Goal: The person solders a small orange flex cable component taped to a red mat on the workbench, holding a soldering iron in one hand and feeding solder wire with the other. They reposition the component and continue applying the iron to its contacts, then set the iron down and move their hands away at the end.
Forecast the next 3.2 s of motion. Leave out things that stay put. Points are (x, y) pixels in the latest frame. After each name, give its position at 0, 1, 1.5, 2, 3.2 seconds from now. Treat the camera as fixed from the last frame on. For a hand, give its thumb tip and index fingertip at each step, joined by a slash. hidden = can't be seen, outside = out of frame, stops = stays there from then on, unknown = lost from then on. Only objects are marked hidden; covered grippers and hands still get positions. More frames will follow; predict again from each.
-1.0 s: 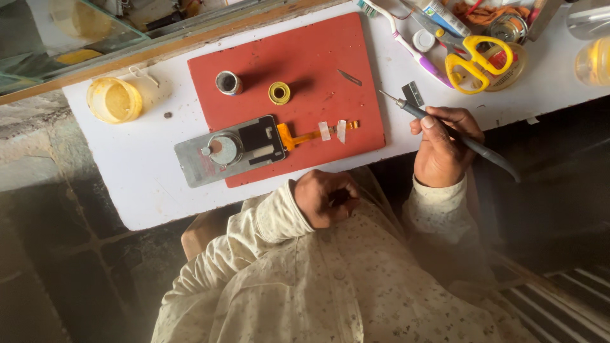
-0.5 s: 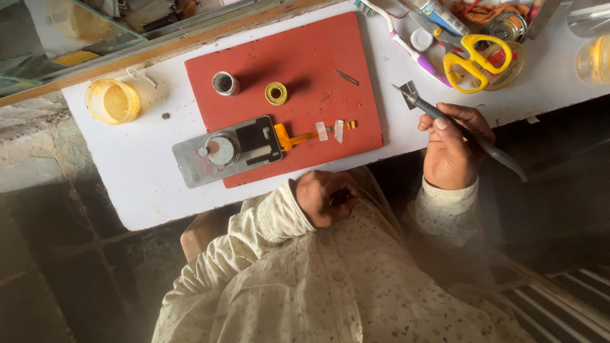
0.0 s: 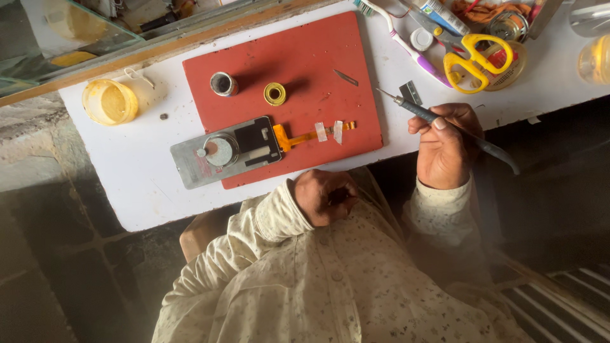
dark grey soldering iron: (450, 128) (448, 123) (433, 115) (436, 139) outside
left hand: (350, 204)/(352, 197) (343, 176)/(341, 173) (325, 175)/(323, 169) (314, 162)/(307, 160) (331, 181)/(328, 177)
right hand: (440, 121)/(438, 111) (444, 122)/(443, 105) (423, 112)/(424, 100) (430, 133)/(430, 121) outside

